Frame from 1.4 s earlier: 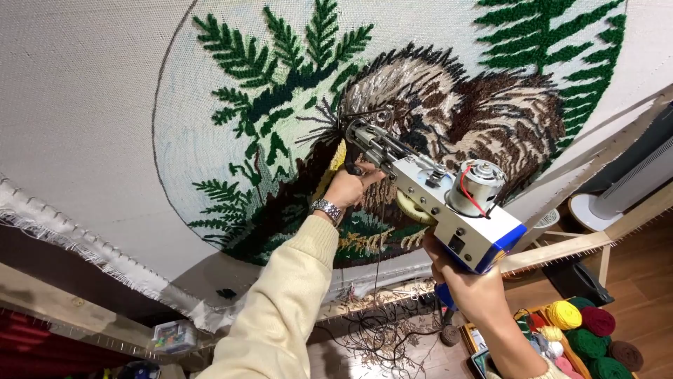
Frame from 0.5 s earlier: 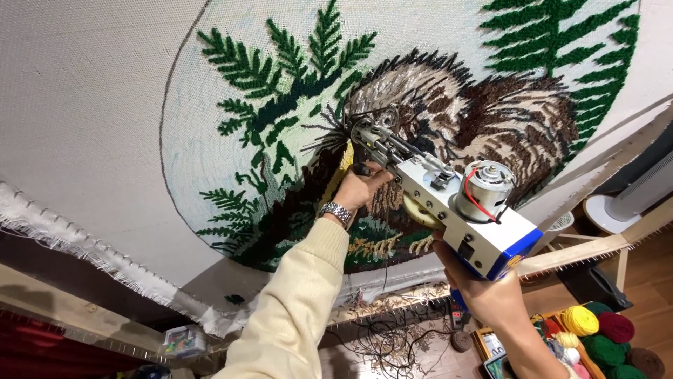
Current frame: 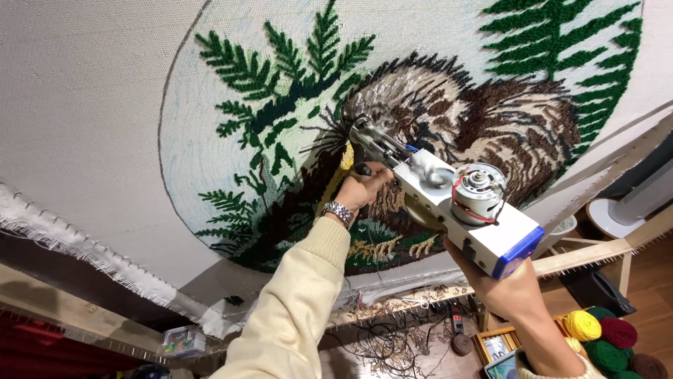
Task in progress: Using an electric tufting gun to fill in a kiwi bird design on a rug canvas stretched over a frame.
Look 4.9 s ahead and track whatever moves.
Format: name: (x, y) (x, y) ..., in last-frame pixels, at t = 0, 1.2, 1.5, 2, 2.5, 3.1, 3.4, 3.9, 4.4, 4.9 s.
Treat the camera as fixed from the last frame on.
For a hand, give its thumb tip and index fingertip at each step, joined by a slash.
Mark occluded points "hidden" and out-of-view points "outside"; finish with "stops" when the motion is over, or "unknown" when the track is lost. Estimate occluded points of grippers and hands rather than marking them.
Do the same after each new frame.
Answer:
white and blue electric tufting gun: (447, 199) (452, 197) (455, 195) (494, 223) (541, 248) (494, 237) (482, 227) (449, 197) (451, 192) (457, 188)
left hand: (391, 172)/(390, 171) (384, 181)/(386, 169) (391, 164)/(394, 167) (408, 186)/(391, 184) (426, 191)/(432, 187) (414, 210)/(413, 210) (411, 204)/(406, 208) (395, 180)/(391, 185) (395, 173)/(396, 169) (396, 166)/(399, 160)
right hand: (451, 255)/(464, 213) (440, 250)/(449, 251) (441, 245)/(449, 262) (486, 274)/(493, 260) (526, 300)/(525, 294) (486, 307)/(490, 281) (479, 304)/(485, 273) (455, 273)/(463, 261) (449, 269)/(465, 263) (443, 249)/(452, 270)

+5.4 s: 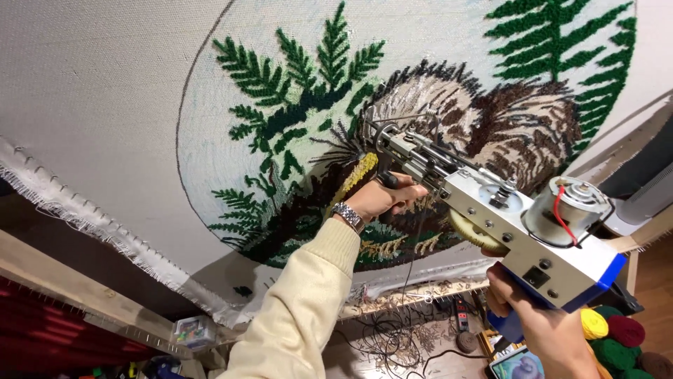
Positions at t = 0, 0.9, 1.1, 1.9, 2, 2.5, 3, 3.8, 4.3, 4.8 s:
white and blue electric tufting gun: (508, 216) (547, 225) (556, 223) (536, 223) (536, 224) (531, 227) (497, 230) (492, 220) (461, 208) (445, 201)
left hand: (426, 190)/(417, 201) (425, 203)/(429, 179) (380, 163)/(363, 139) (369, 156)/(360, 143) (364, 148)/(361, 137) (359, 157)/(355, 156) (417, 220)/(411, 224) (413, 212)/(405, 200) (405, 196)/(389, 206) (404, 188)/(394, 190)
right hand: (494, 273)/(502, 269) (540, 294)/(533, 279) (537, 289)/(536, 275) (521, 288)/(526, 277) (523, 292)/(535, 279) (518, 294)/(530, 290) (490, 299)/(495, 286) (483, 287)/(492, 277) (457, 274)/(463, 280) (439, 267)/(505, 277)

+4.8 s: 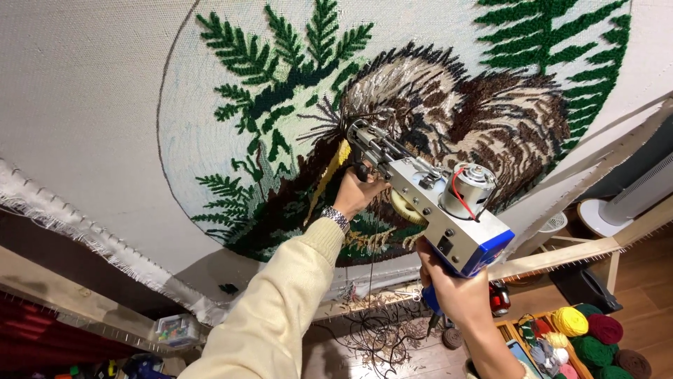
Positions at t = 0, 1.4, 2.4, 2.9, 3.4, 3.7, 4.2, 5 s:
white and blue electric tufting gun: (431, 196) (441, 191) (444, 194) (456, 198) (520, 230) (507, 231) (519, 232) (483, 226)
left hand: (391, 183)/(381, 185) (394, 172)/(376, 185) (389, 166)/(373, 173) (389, 173)/(382, 171) (416, 191)/(411, 204) (414, 198)/(410, 203) (355, 152)/(363, 150) (405, 204)/(409, 204)
right hand: (423, 261)/(489, 272) (436, 253)/(440, 242) (432, 253)/(438, 247) (436, 257)/(436, 246) (550, 289)/(530, 269) (528, 292)/(521, 265) (558, 295)/(545, 267) (468, 293)/(467, 278)

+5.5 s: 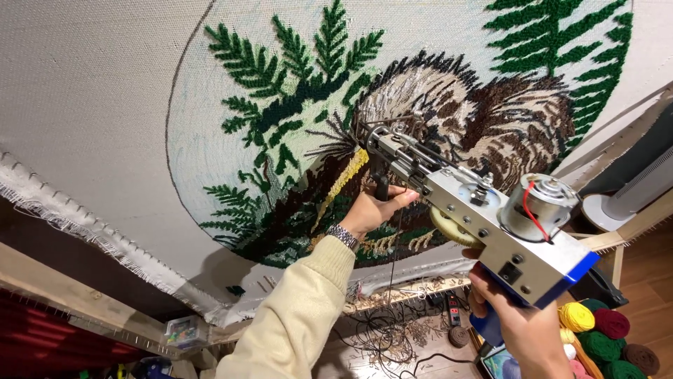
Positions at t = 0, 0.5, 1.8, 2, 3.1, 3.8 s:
white and blue electric tufting gun: (482, 210) (450, 186) (453, 178) (458, 180) (476, 180) (547, 226)
left hand: (413, 197)/(416, 193) (399, 175)/(396, 172) (401, 162)/(397, 158) (400, 162)/(395, 161) (407, 163)/(394, 152) (440, 187)/(449, 182)
right hand: (475, 277)/(475, 260) (438, 244)/(442, 261) (449, 238)/(455, 226) (450, 234)/(445, 218) (459, 246)/(468, 242) (528, 296)/(540, 302)

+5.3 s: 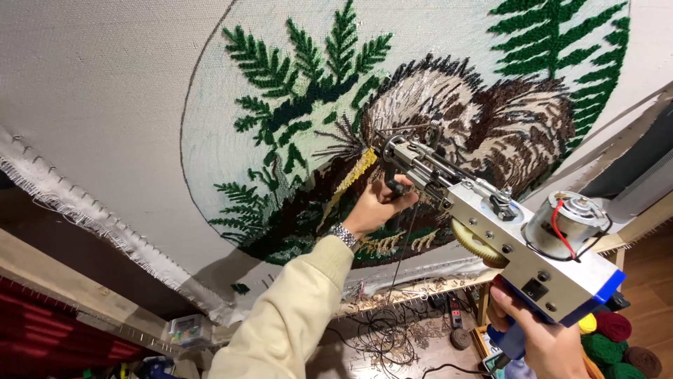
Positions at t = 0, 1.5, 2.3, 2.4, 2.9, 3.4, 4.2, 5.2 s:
white and blue electric tufting gun: (507, 223) (446, 191) (467, 189) (478, 192) (516, 214) (536, 217) (533, 221) (496, 225)
left hand: (413, 200)/(413, 188) (395, 173)/(387, 180) (407, 176)/(393, 180) (413, 180)/(406, 189) (433, 193)/(426, 208) (432, 197)/(435, 190) (357, 130)/(358, 129) (419, 215)/(420, 212)
right hand: (499, 294)/(510, 297) (446, 257)/(448, 253) (463, 254)/(466, 233) (471, 261)/(474, 250) (509, 281)/(509, 269) (523, 286)/(520, 271) (523, 288)/(533, 285) (490, 288)/(492, 282)

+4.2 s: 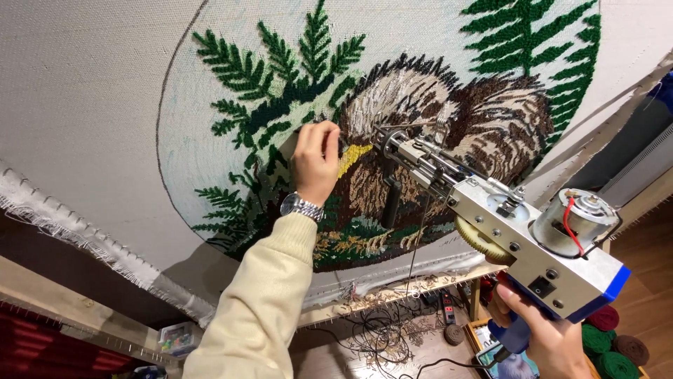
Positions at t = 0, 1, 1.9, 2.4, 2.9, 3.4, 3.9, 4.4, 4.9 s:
white and blue electric tufting gun: (512, 219) (478, 224) (426, 204) (425, 202) (431, 199) (432, 194) (436, 189) (437, 189) (441, 182)
left hand: (337, 133)/(339, 131) (404, 216)/(405, 213) (383, 189)/(379, 189) (383, 184)/(380, 184) (384, 183)/(383, 181) (390, 179)/(385, 177) (384, 175)/(384, 174) (384, 171)/(384, 172) (386, 165)/(383, 163)
right hand: (504, 287)/(515, 283) (472, 288)/(475, 282) (420, 266)/(423, 273) (418, 262)/(418, 273) (430, 269)/(441, 265) (432, 260)/(437, 271) (433, 251)/(439, 255) (435, 248)/(440, 253) (439, 241)/(440, 239)

